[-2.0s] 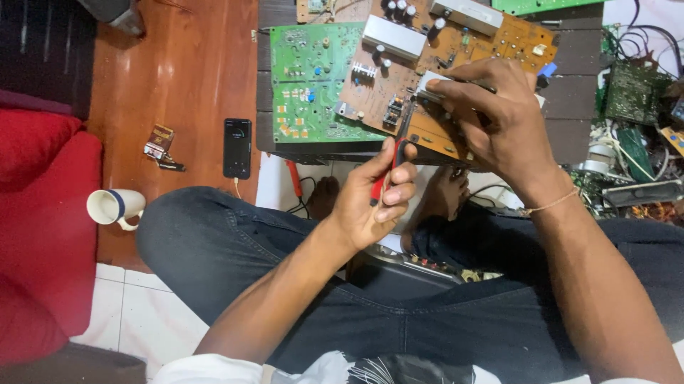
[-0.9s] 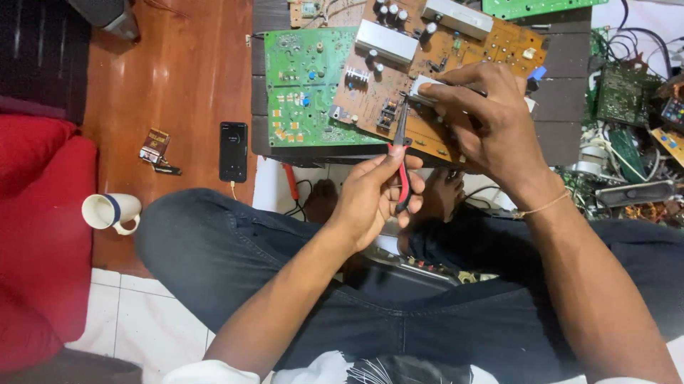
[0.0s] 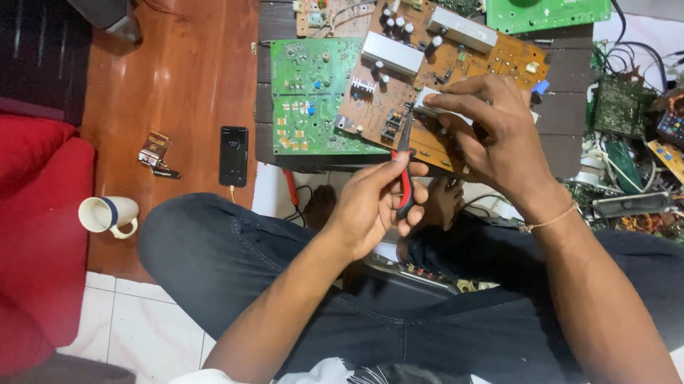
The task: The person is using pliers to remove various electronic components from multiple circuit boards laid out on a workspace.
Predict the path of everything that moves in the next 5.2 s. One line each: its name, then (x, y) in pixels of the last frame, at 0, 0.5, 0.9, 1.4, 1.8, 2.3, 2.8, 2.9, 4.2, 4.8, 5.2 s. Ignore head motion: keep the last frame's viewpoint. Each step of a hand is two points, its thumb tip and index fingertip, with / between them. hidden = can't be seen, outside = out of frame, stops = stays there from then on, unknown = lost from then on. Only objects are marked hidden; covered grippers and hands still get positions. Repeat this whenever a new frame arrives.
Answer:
red-handled needle-nose pliers: (403, 160) (397, 156) (418, 190) (407, 166) (400, 157) (402, 162) (402, 165) (401, 164) (401, 149) (399, 158) (400, 161)
left hand: (397, 156)/(421, 170) (391, 136)/(418, 137) (422, 198)/(441, 203) (410, 171)/(429, 177) (395, 154)/(415, 162) (405, 166)/(419, 180) (405, 170)/(419, 180) (407, 171)/(419, 180) (398, 141)/(415, 159) (406, 161)/(418, 175) (407, 162)/(419, 179)
right hand: (444, 124)/(428, 106) (451, 122)/(433, 105) (443, 124)/(427, 107) (440, 122)/(424, 106) (442, 123)/(426, 104) (441, 120)/(432, 109) (421, 117)/(417, 103) (418, 120)/(417, 101) (407, 108)/(416, 104) (414, 93)/(409, 98) (409, 107)/(414, 97)

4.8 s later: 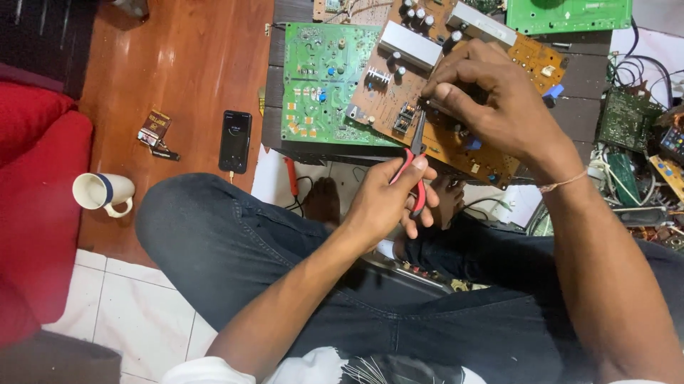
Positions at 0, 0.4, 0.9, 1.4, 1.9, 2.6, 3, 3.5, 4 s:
red-handled needle-nose pliers: (414, 158) (415, 161) (416, 152) (421, 149) (423, 188) (424, 201) (423, 209) (429, 193) (432, 189)
small black electronic component: (423, 101) (422, 104) (425, 100) (434, 86) (420, 63) (331, 63) (339, 80) stops
left hand: (421, 162)/(431, 177) (422, 163)/(431, 181) (417, 149)/(428, 169) (419, 147)/(440, 165) (431, 196)/(438, 210) (433, 214)/(437, 223) (432, 219)/(438, 232) (432, 197)/(445, 213) (437, 193)/(446, 208)
right hand: (437, 92)/(430, 97) (429, 107)/(435, 97) (430, 105)/(436, 97) (439, 96)/(444, 91) (443, 70)/(444, 56) (362, 68)/(349, 56) (544, 81)/(552, 72) (483, 136)/(490, 121) (457, 132)/(471, 127)

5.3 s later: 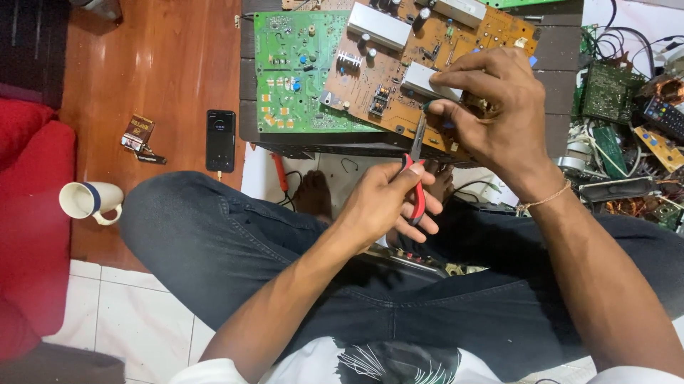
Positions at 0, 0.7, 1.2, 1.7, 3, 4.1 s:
red-handled needle-nose pliers: (413, 163) (417, 159) (415, 156) (419, 158) (408, 162) (387, 145)
left hand: (418, 167)/(429, 183) (418, 161)/(436, 177) (418, 156)/(427, 175) (423, 157)/(436, 178) (412, 171)/(424, 181) (393, 148)/(393, 176)

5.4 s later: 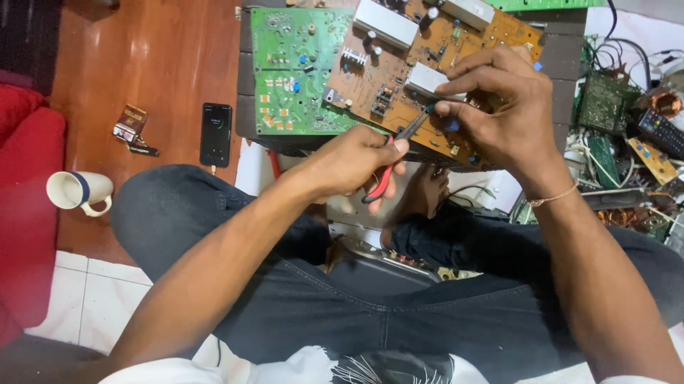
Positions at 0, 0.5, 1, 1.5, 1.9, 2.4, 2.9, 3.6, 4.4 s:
red-handled needle-nose pliers: (395, 143) (407, 143) (403, 141) (404, 142) (413, 144) (428, 142) (402, 145) (423, 139) (404, 139)
left hand: (405, 146)/(394, 177) (417, 142)/(410, 179) (408, 143)/(408, 175) (406, 149)/(405, 172) (419, 142)/(421, 169) (437, 142)/(449, 162) (409, 155)/(406, 174) (434, 135)/(449, 156) (413, 148)/(417, 169)
right hand: (435, 106)/(443, 94) (439, 103)/(445, 94) (439, 100)/(444, 92) (437, 103)/(443, 94) (439, 103)/(446, 95) (439, 102)/(444, 91) (442, 108)/(437, 100) (453, 117)/(438, 100) (452, 94)/(435, 93)

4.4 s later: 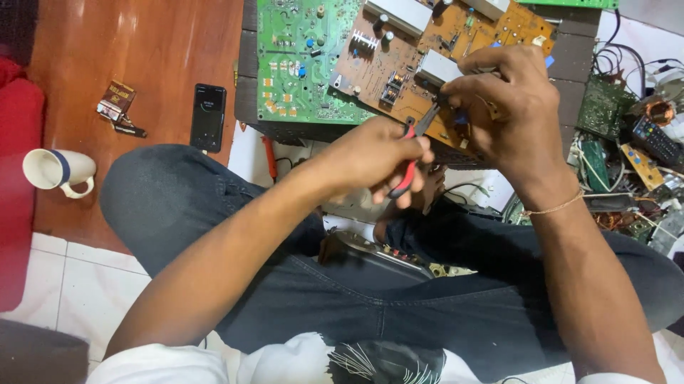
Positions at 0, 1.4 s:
left hand: (423, 146)/(425, 168) (429, 121)/(427, 145)

